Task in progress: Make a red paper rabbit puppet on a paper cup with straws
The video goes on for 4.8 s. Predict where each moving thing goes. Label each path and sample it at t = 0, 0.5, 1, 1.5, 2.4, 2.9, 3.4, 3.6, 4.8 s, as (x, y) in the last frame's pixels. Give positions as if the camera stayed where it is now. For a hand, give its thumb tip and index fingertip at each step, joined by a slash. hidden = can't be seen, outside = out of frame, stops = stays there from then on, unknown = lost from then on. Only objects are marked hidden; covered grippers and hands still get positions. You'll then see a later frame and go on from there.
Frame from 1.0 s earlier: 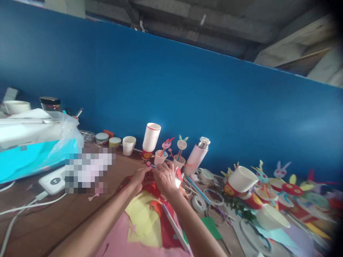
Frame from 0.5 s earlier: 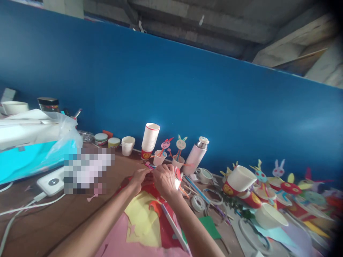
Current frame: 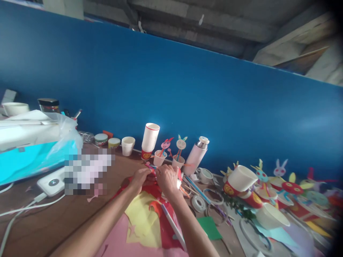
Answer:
left hand: (153, 170)/(154, 172) (154, 170)/(155, 173) (153, 171)/(154, 174) (154, 172)/(153, 174) (152, 171)/(153, 173) (151, 172)/(152, 173) (149, 172)/(151, 172) (149, 167)/(150, 163) (194, 230)/(195, 235)
right hand: (158, 169)/(158, 174) (157, 172)/(157, 176) (157, 173)/(157, 176) (157, 174)/(157, 177) (157, 172)/(157, 175) (161, 171)/(160, 172) (173, 173)/(170, 171) (189, 183)/(184, 180) (202, 206)/(199, 196)

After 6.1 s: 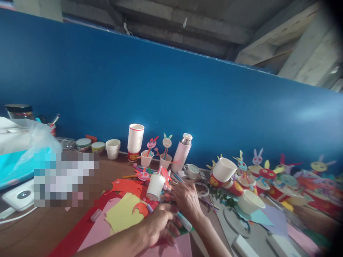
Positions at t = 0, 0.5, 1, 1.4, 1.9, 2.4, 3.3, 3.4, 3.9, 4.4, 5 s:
left hand: (175, 218)/(177, 209) (178, 228)/(183, 228) (177, 229)/(182, 228) (177, 228)/(182, 230) (177, 229)/(180, 227) (177, 228)/(183, 230) (180, 228)/(183, 230) (180, 228)/(183, 230) (178, 228)/(183, 230) (176, 229)/(184, 230) (176, 229)/(182, 227)
right hand: (175, 190)/(174, 193) (169, 194)/(170, 196) (169, 194)/(169, 194) (170, 194)/(169, 193) (170, 195)/(169, 193) (171, 195)/(168, 192) (170, 197)/(169, 192) (170, 197)/(170, 192) (170, 197)/(170, 192) (169, 197)/(170, 194) (179, 195)/(179, 196)

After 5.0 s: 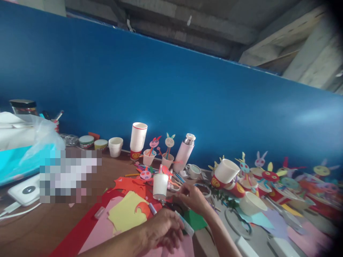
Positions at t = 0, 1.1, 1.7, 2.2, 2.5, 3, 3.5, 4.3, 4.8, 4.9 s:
left hand: (179, 229)/(185, 227) (185, 198)/(185, 195) (183, 193)/(183, 191) (181, 186)/(182, 188) (183, 188)/(183, 187) (183, 189)/(184, 188) stops
right hand: (181, 195)/(182, 196) (183, 188)/(179, 188) (184, 190)/(180, 190) (187, 193)/(182, 192) (192, 188)/(189, 188) (189, 189)/(187, 189) (189, 190)/(185, 190) stops

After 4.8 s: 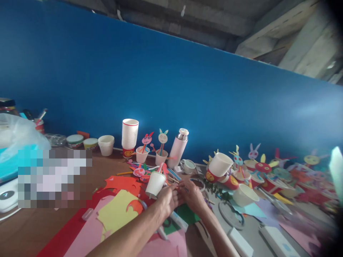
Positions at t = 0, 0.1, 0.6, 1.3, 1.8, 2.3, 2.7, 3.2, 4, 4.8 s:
left hand: (178, 185)/(179, 185) (178, 184)/(179, 185) (180, 188)/(179, 186) (178, 186)/(176, 186) (176, 186)/(176, 186) (177, 186)/(176, 187) (177, 186)/(176, 187) (176, 187)/(175, 186) (176, 185)/(177, 186) (178, 193)/(179, 189)
right hand: (182, 188)/(179, 187) (182, 188)/(178, 187) (183, 187)/(179, 188) (181, 186)/(179, 182) (183, 182)/(183, 191) (182, 186)/(183, 193) (182, 186)/(183, 194) (183, 184)/(182, 193) (183, 184)/(182, 192) (185, 182)/(183, 188)

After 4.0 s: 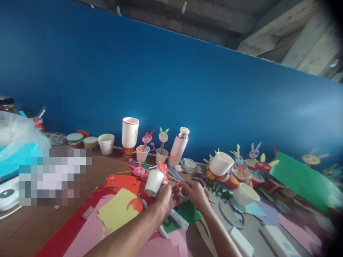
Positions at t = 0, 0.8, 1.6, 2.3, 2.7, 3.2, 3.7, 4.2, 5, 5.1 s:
left hand: (176, 184)/(178, 185) (178, 192)/(179, 188) (161, 158)/(163, 161) (159, 165)/(162, 164) (160, 166)/(162, 162) (163, 165)/(165, 165) (160, 164)/(163, 163) (161, 163)/(165, 162) stops
right hand: (183, 183)/(182, 191) (185, 181)/(183, 187) (185, 180)/(183, 187) (170, 167)/(167, 164) (166, 169)/(165, 165) (167, 171)/(163, 167) (174, 161)/(169, 158) (173, 159)/(169, 157) (169, 162)/(165, 161) (169, 162)/(165, 160)

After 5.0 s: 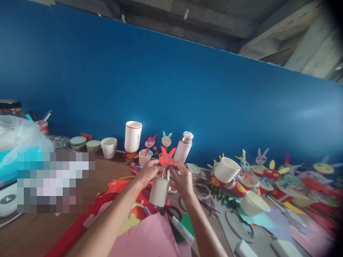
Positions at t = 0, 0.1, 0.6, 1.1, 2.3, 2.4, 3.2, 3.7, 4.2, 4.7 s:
left hand: (164, 170)/(169, 167) (164, 169)/(169, 167) (165, 167)/(168, 169) (165, 167)/(167, 168) (169, 170)/(168, 173) (169, 170)/(167, 174) (167, 169)/(170, 170) (167, 167)/(167, 170) (168, 167)/(168, 170) (167, 166)/(168, 168)
right hand: (173, 168)/(168, 166) (173, 168)/(168, 166) (172, 168)/(167, 167) (184, 162)/(180, 161) (170, 168)/(168, 169) (170, 168)/(168, 169) (171, 168)/(168, 168) (169, 167)/(167, 169) (169, 166)/(167, 168) (169, 167)/(165, 167)

